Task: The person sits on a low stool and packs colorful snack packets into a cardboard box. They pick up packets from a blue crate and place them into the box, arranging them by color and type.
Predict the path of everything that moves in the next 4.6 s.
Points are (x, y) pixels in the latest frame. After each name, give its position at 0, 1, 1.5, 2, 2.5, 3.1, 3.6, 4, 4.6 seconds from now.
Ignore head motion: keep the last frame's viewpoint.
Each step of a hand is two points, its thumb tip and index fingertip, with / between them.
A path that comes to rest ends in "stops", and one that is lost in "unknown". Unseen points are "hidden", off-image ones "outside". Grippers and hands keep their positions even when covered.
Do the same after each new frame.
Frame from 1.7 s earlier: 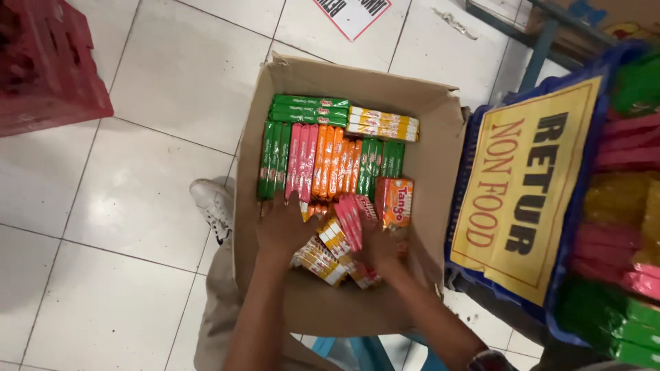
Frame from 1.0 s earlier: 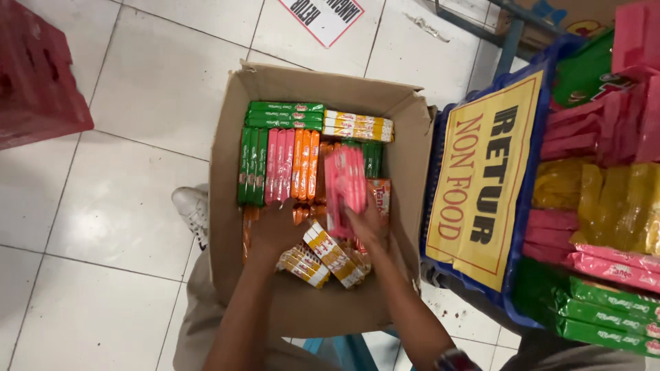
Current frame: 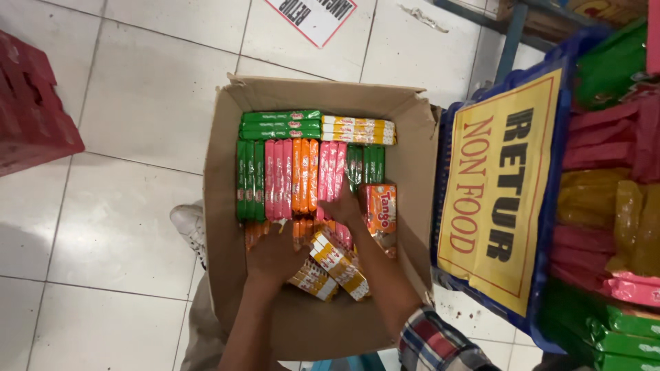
yellow-white wafer packet bundle: (340, 265) (347, 269) (349, 280) (395, 313) (385, 258) (358, 172) (370, 182) stops
yellow-white wafer packet bundle: (311, 278) (311, 278) (311, 278) (311, 278) (311, 278) (299, 270) (304, 272) stops
left hand: (311, 251)/(292, 227) (350, 267)/(360, 251) (378, 280)/(379, 276) (377, 321)/(360, 268) (346, 276)/(324, 240) (338, 264)/(326, 239) (339, 268)/(326, 242) (339, 271)/(327, 247) (342, 275)/(331, 249)
right hand: (315, 205)/(343, 173) (384, 277)/(390, 241) (402, 331)/(406, 290) (402, 332)/(420, 277) (360, 250)/(373, 228) (341, 188)/(360, 169) (347, 238)/(376, 204) (365, 245)/(377, 215) (352, 253)/(388, 226)

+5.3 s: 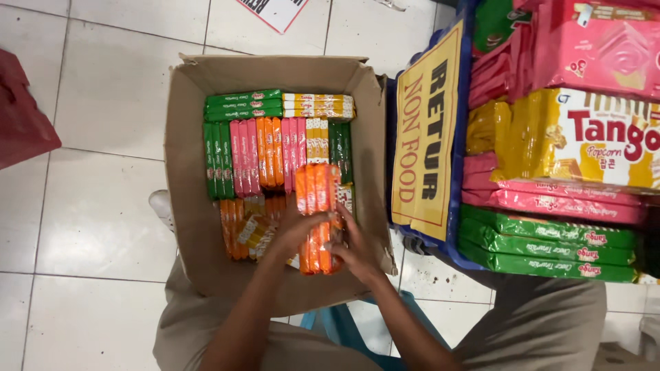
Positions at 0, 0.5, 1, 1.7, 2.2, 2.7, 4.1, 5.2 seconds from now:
yellow-white wafer packet bundle: (264, 241) (264, 241) (264, 241) (264, 241) (264, 241) (264, 241) (274, 229) (280, 244)
orange wafer packet bundle: (318, 218) (299, 170) (303, 141) (303, 145) (303, 145) (306, 141) (341, 150) (341, 150)
single yellow-white wafer packet: (345, 201) (345, 201) (345, 201) (338, 209) (329, 235) (321, 219) (321, 213) (364, 180)
left hand: (344, 216)/(320, 195) (310, 181)/(296, 176) (300, 192)/(295, 185) (306, 202)/(295, 189) (307, 210)/(295, 195) (303, 213)/(288, 198) (307, 219)/(296, 203) (308, 225)/(296, 207)
right hand: (323, 252)/(340, 206) (286, 225)/(315, 170) (300, 174)/(323, 145) (317, 226)/(350, 201) (312, 258)/(332, 229) (289, 169)/(309, 131) (307, 234)/(327, 211) (356, 202)/(376, 163)

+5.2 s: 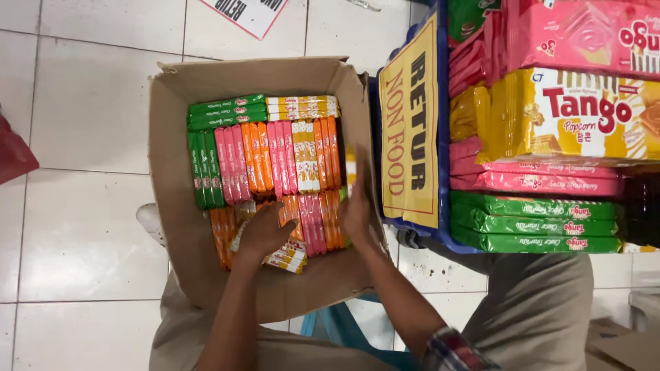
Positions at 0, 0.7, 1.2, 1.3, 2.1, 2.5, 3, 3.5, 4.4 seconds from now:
yellow-white wafer packet bundle: (271, 247) (266, 235) (268, 235) (268, 235) (265, 245) (265, 249) (310, 231) (336, 224) (343, 222)
single yellow-white wafer packet: (351, 175) (340, 131) (339, 136) (341, 136) (342, 152) stops
left hand: (298, 226)/(285, 209) (303, 224)/(293, 203) (304, 224)/(294, 206) (302, 224)/(292, 206) (285, 247)/(266, 239) (277, 235)/(224, 256) (328, 232)/(286, 215) (354, 231)/(319, 206) (360, 225)/(332, 216)
right hand: (344, 199)/(361, 158) (338, 153)/(342, 126) (317, 158)/(338, 139) (316, 156)/(337, 137) (343, 302)/(339, 276) (347, 310)/(342, 283) (348, 310)/(339, 283) (348, 314)/(342, 288) (366, 294)/(367, 274)

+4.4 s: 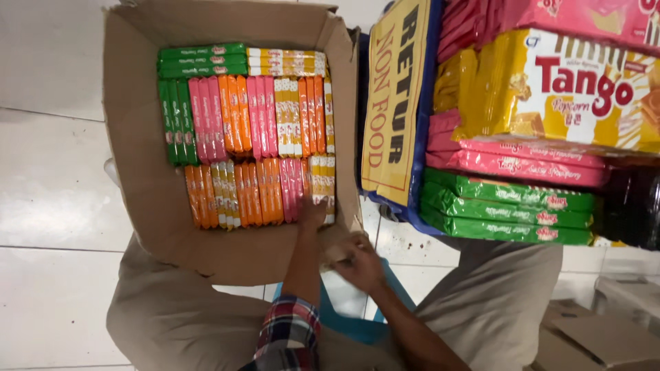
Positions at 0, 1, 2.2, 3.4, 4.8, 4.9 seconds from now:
dark brown wafer packet bundle: (629, 201) (629, 201) (657, 189) (396, 283) (294, 191) (292, 189)
left hand: (339, 192)/(312, 180) (330, 274)/(320, 262) (336, 284)/(324, 257) (396, 356)/(330, 283) (312, 216)/(299, 201) (311, 224)/(302, 214)
right hand: (336, 261)/(339, 242) (331, 271)/(331, 249) (598, 243)/outside outside/(471, 258) (355, 259)/(357, 234) (353, 258)/(354, 233)

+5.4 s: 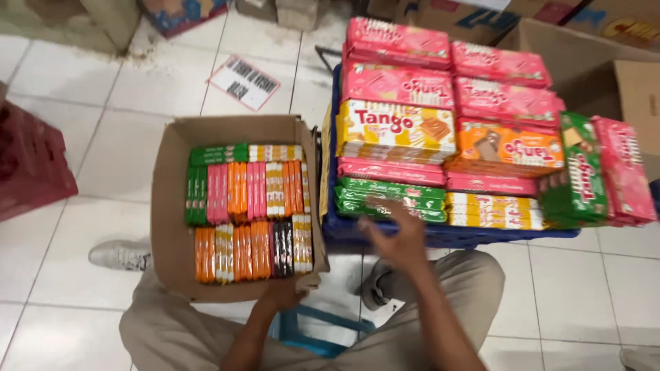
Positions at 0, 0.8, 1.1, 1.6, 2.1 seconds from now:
yellow-white wafer packet bundle: (396, 131) (390, 134) (390, 139) (343, 218) (269, 239)
left hand: (311, 298)/(309, 280) (295, 307)/(284, 291) (292, 305)/(282, 290) (234, 263)/(246, 248) (278, 259)/(264, 220)
right hand: (360, 229)/(366, 202) (391, 168)/(386, 108) (389, 173)/(388, 114) (353, 229)/(336, 196) (280, 261)/(259, 248)

